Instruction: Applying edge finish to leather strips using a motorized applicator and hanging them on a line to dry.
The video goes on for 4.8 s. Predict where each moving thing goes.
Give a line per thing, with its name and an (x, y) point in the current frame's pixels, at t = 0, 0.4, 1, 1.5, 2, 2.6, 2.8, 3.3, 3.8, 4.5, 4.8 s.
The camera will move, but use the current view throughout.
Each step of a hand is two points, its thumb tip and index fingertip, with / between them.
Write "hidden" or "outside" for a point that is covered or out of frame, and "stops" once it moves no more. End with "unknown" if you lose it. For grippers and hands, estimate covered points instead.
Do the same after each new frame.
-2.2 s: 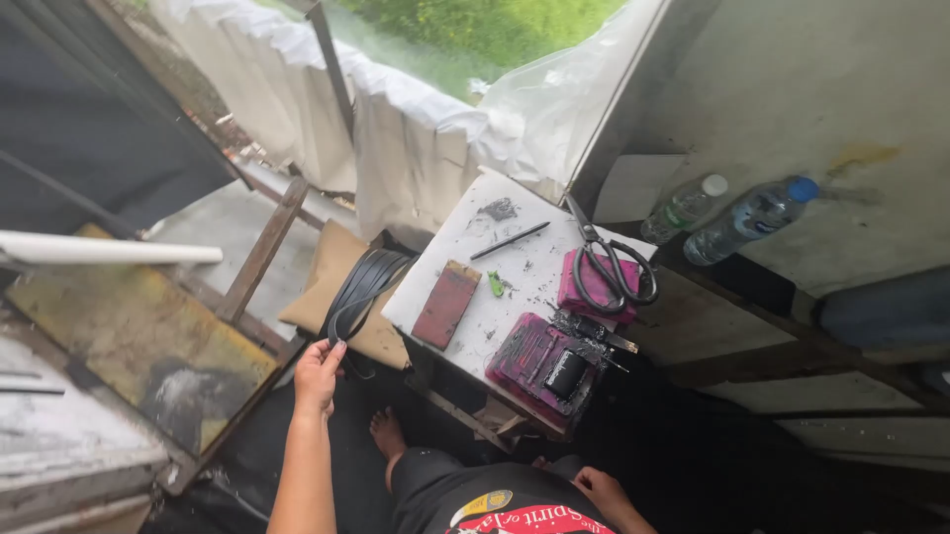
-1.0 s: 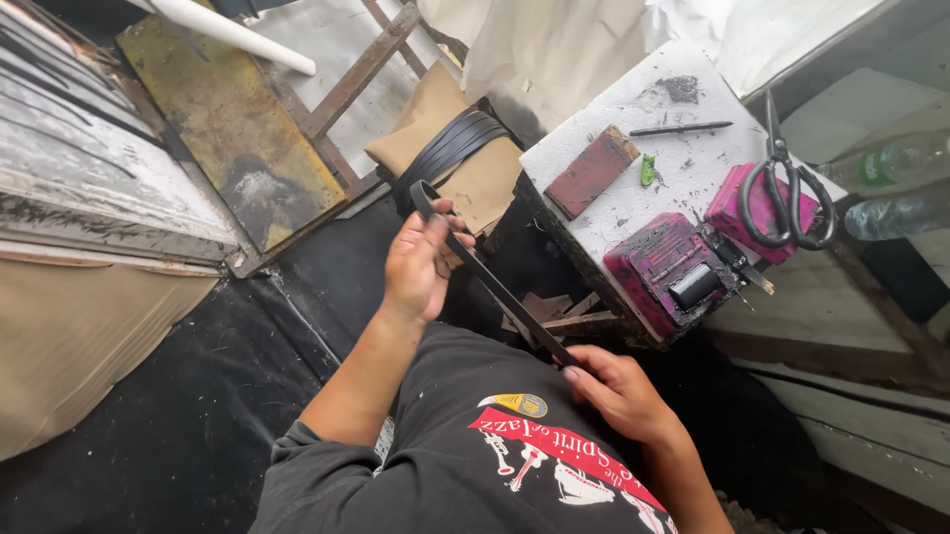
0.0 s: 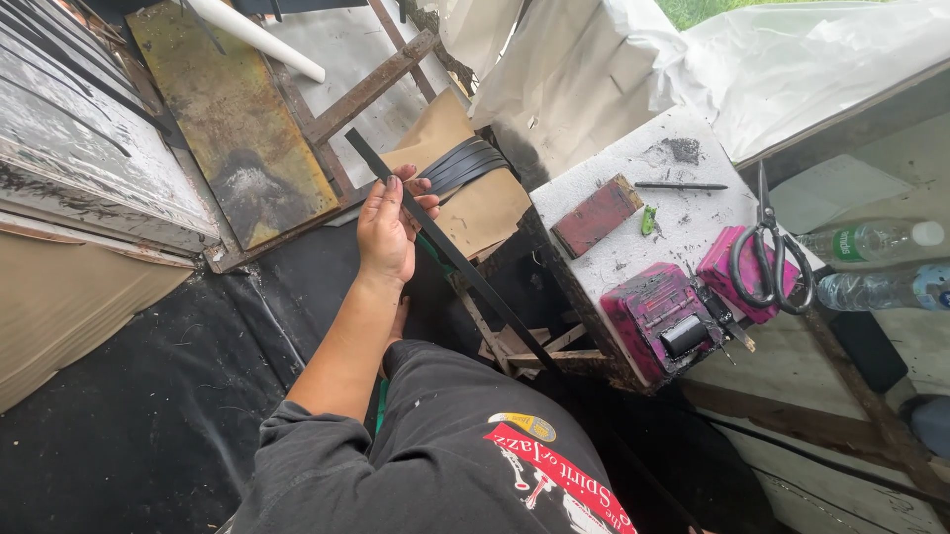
black leather strip: (497, 304) (529, 347) (557, 401) (565, 421) (577, 415) (607, 422) (628, 416) (657, 290) (653, 224) (670, 191) (671, 162)
reddish-brown rectangular block: (597, 215) (597, 215) (597, 215) (618, 192) (690, 213) stops
left hand: (389, 178)/(410, 170) (350, 164)/(360, 170) (556, 314)/(563, 295) (591, 225)/(588, 181) (656, 237)/(666, 193) (623, 416)/(640, 396) (605, 409)/(613, 404) (612, 253)/(629, 237) (627, 166)/(631, 156) (659, 131)/(667, 134) (666, 139)/(678, 136)

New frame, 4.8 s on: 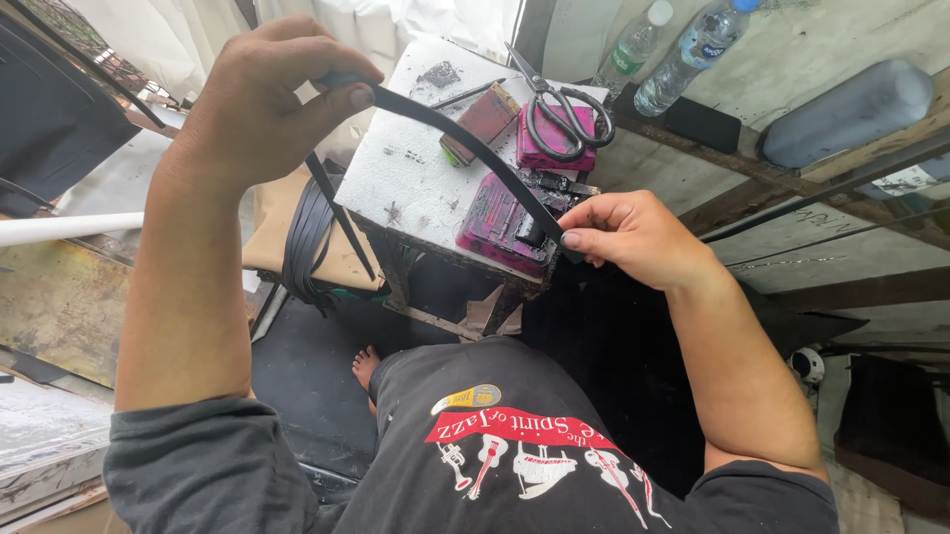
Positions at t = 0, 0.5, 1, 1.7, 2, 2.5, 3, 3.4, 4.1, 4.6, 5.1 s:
black leather strip: (401, 104) (433, 110) (445, 143) (392, 122) (363, 114) (369, 159) (364, 175) (375, 172) (386, 168) (390, 171) (567, 239)
left hand: (368, 91)/(376, 82) (411, 106)/(407, 100) (423, 139)/(422, 132) (372, 114)/(369, 109) (335, 102)/(329, 100) (334, 151)/(335, 141) (498, 214)/(509, 197) (506, 210)/(516, 207) (512, 210)/(520, 211) (518, 211)/(521, 212) (519, 211)/(521, 214)
right hand: (567, 240)/(558, 232) (552, 211)/(560, 207) (535, 214)/(547, 216) (538, 208)/(541, 206) (537, 206)/(530, 198) (537, 210)/(526, 211) (535, 211)/(528, 215) (544, 214)/(539, 219) (604, 234)/(599, 243) (676, 266)/(667, 271) (753, 308)/(746, 314)

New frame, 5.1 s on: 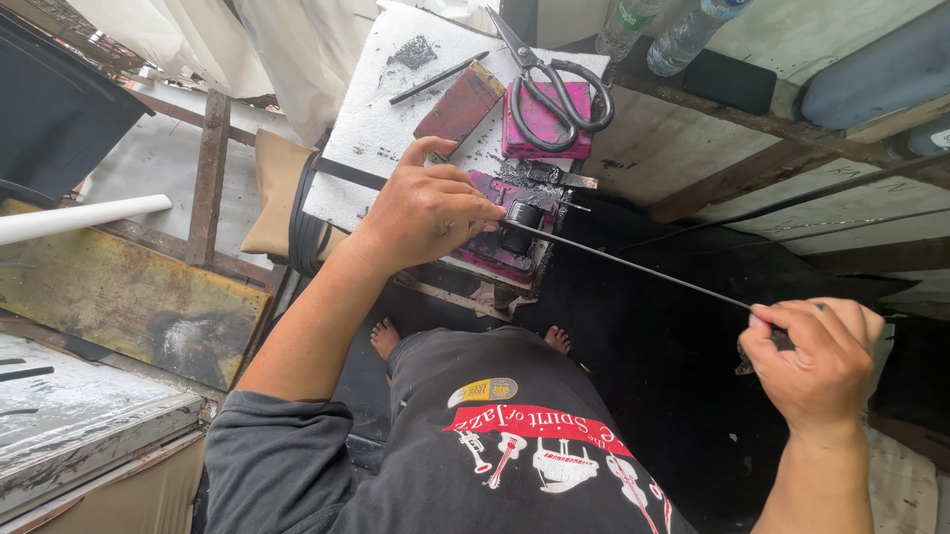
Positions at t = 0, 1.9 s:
black leather strip: (557, 240) (692, 297)

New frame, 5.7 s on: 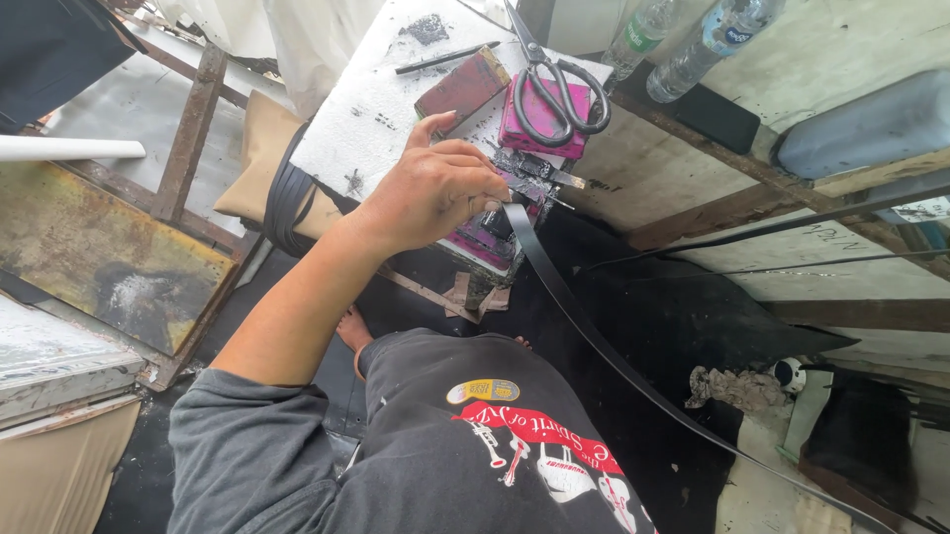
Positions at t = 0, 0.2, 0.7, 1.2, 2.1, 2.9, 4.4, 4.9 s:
black leather strip: (653, 395) (660, 408) (751, 464) (726, 434) (728, 465) outside outside outside
left hand: (499, 203)/(506, 197) (501, 205)/(509, 200) (554, 219)/(554, 222) (724, 210)/(708, 212) outside outside unknown

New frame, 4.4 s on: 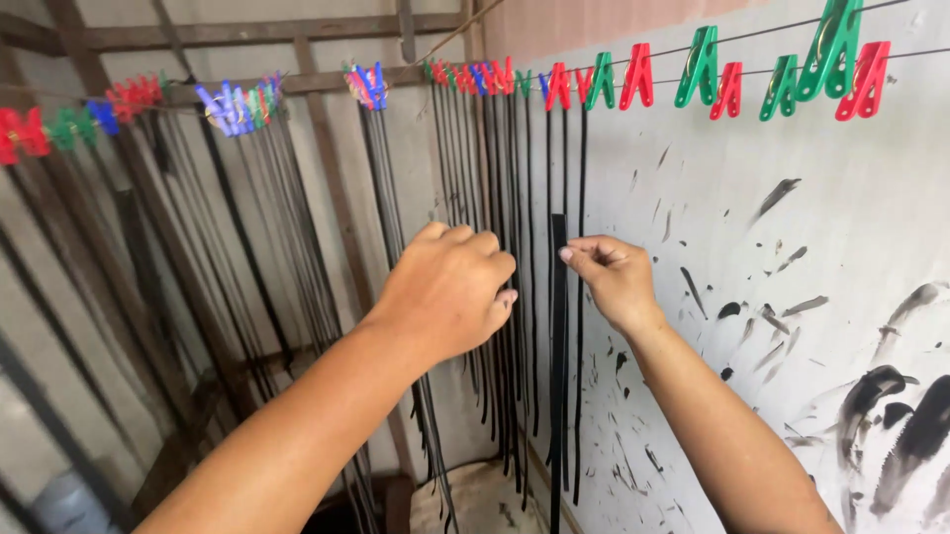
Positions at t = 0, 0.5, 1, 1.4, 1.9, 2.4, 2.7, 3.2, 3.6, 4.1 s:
black leather strip: (558, 386) (575, 318) (592, 299) (599, 283) (608, 265) (617, 264) (621, 261) stops
red clothespin: (727, 92) (727, 92) (727, 92) (693, 84) (633, 80) (632, 70) (637, 77) (639, 92) stops
left hand: (507, 296)/(496, 284) (562, 163)/(593, 144) (676, 150)/(705, 81) (678, 98)/(697, 82) (626, 98)/(643, 62) (629, 85)/(637, 46) (632, 71)/(641, 48) (633, 71)/(642, 55) (634, 72)/(648, 61) (633, 79)/(648, 65)
right hand: (567, 254)/(568, 246) (599, 208)/(601, 201) (611, 197)/(611, 197) (620, 183)/(621, 181) (635, 158)/(634, 161) (639, 155)/(641, 156) (642, 155)/(644, 154) (639, 146)/(641, 147) stops

